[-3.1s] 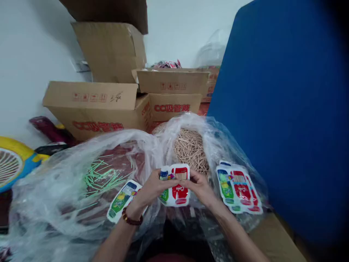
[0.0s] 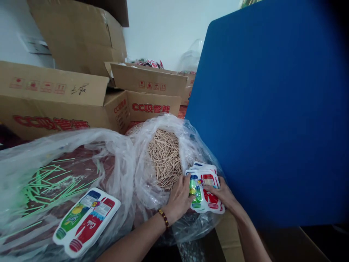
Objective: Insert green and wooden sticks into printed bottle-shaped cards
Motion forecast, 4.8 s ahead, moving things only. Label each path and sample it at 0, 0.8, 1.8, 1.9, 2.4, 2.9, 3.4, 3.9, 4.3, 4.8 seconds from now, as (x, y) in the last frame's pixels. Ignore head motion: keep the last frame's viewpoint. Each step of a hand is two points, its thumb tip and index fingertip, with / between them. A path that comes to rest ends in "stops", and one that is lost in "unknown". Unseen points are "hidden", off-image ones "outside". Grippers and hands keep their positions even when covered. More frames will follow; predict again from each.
stack of filled bottle-shaped pouches: (206, 187) (182, 187) (80, 172) (82, 169) (93, 170) (95, 170) (91, 168) (96, 170) (81, 167) outside
left hand: (193, 197)/(191, 174) (180, 231)/(171, 166) (89, 185)/(83, 160) (87, 179)/(83, 157) (92, 185)/(92, 156) (92, 188)/(93, 158) (92, 183)/(94, 158) (97, 181)/(100, 162) (80, 184)/(79, 170) outside

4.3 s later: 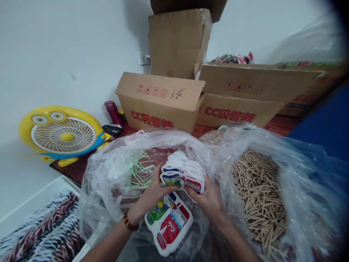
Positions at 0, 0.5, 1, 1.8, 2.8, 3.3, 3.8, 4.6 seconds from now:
stack of filled bottle-shaped pouches: (183, 173) (151, 211) (99, 243) outside hidden hidden hidden hidden
left hand: (175, 186)/(171, 170) (133, 227)/(120, 193) (82, 253)/(88, 234) outside outside unknown
right hand: (189, 186)/(193, 170) (171, 209)/(157, 199) (119, 241)/(97, 236) (145, 236)/(133, 228) (163, 259)/(156, 250) outside (181, 241)/(173, 236) (192, 237)/(184, 231)

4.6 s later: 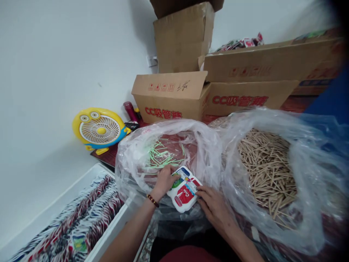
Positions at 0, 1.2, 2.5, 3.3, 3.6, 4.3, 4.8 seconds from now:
clear plastic bag of green sticks: (169, 164) hidden (174, 159) (176, 153) (173, 155) (166, 160) (166, 160)
right hand: (202, 198)/(195, 195) (187, 182)/(192, 177) (190, 181)/(192, 177) (190, 182)/(193, 176) (190, 181)/(193, 176) (192, 179)/(192, 174) (191, 173)/(191, 170)

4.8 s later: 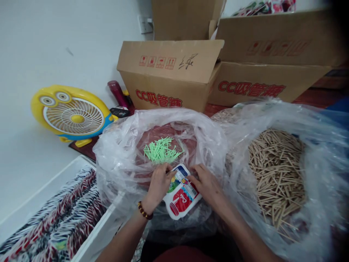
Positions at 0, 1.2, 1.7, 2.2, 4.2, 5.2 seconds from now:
printed bottle-shaped pouch: (181, 191) (179, 192) (173, 199) (167, 208) (173, 209) (172, 206)
bunch of green sticks: hidden hidden hidden hidden (166, 143) (172, 139)
left hand: (174, 172)/(172, 175) (171, 169)/(171, 173) (162, 177)/(160, 187) (155, 190)/(151, 203) (163, 191)/(159, 203) (161, 189)/(159, 200)
right hand: (189, 176)/(189, 172) (180, 164)/(180, 166) (165, 172)/(171, 177) (159, 150)/(156, 151) (166, 143)/(166, 144) (168, 140)/(168, 142)

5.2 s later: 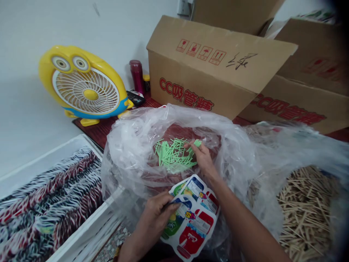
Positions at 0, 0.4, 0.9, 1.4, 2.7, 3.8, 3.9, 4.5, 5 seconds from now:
printed bottle-shaped pouch: (188, 226) (190, 219) (199, 233) (199, 230) (199, 211) (188, 214) (185, 214) (185, 212) (193, 219)
bunch of green sticks: (195, 145) (203, 161) (209, 182) (209, 180) (198, 171) hidden hidden hidden hidden
single green stick: hidden hidden hidden hidden hidden hidden hidden (195, 160) (197, 178)
left hand: (178, 203)/(173, 215) (178, 193)/(171, 204) (187, 197)/(183, 207) (189, 195)/(188, 200) (189, 181)/(187, 187) (176, 191)/(173, 201) (172, 192)/(170, 201) (173, 190)/(169, 201) (181, 191)/(181, 201)
right hand: (191, 145)/(188, 147) (206, 155)/(204, 154) (210, 180)/(207, 178) (206, 179)/(201, 179) (202, 165)/(187, 162) (191, 151)/(189, 153) (187, 152)/(187, 154) (196, 158)/(196, 144) (203, 173)/(202, 167)

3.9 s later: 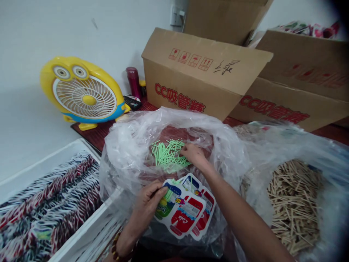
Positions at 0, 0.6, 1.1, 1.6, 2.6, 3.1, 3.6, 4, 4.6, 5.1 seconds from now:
printed bottle-shaped pouch: (179, 210) (180, 208) (187, 214) (185, 215) (193, 211) (189, 228) (187, 233) (202, 248) outside (217, 249)
single green stick: hidden (187, 158) (189, 174) hidden hidden hidden hidden hidden hidden hidden
left hand: (167, 190)/(166, 198) (168, 187)/(165, 198) (175, 187)/(176, 197) (176, 187)/(176, 196) (184, 204)/(186, 200) (181, 219)/(181, 216) (177, 222)/(179, 217) (190, 233)/(193, 226) (203, 241)/(203, 229) (206, 232)/(206, 222)
right hand: (182, 153)/(182, 154) (188, 156)/(188, 143) (194, 169)/(194, 164) (188, 185)/(181, 188) (190, 197)/(189, 196) (200, 178)/(199, 182) (196, 183)/(194, 184) (215, 186)/(212, 178) (214, 206)/(213, 203) (221, 213)/(213, 207)

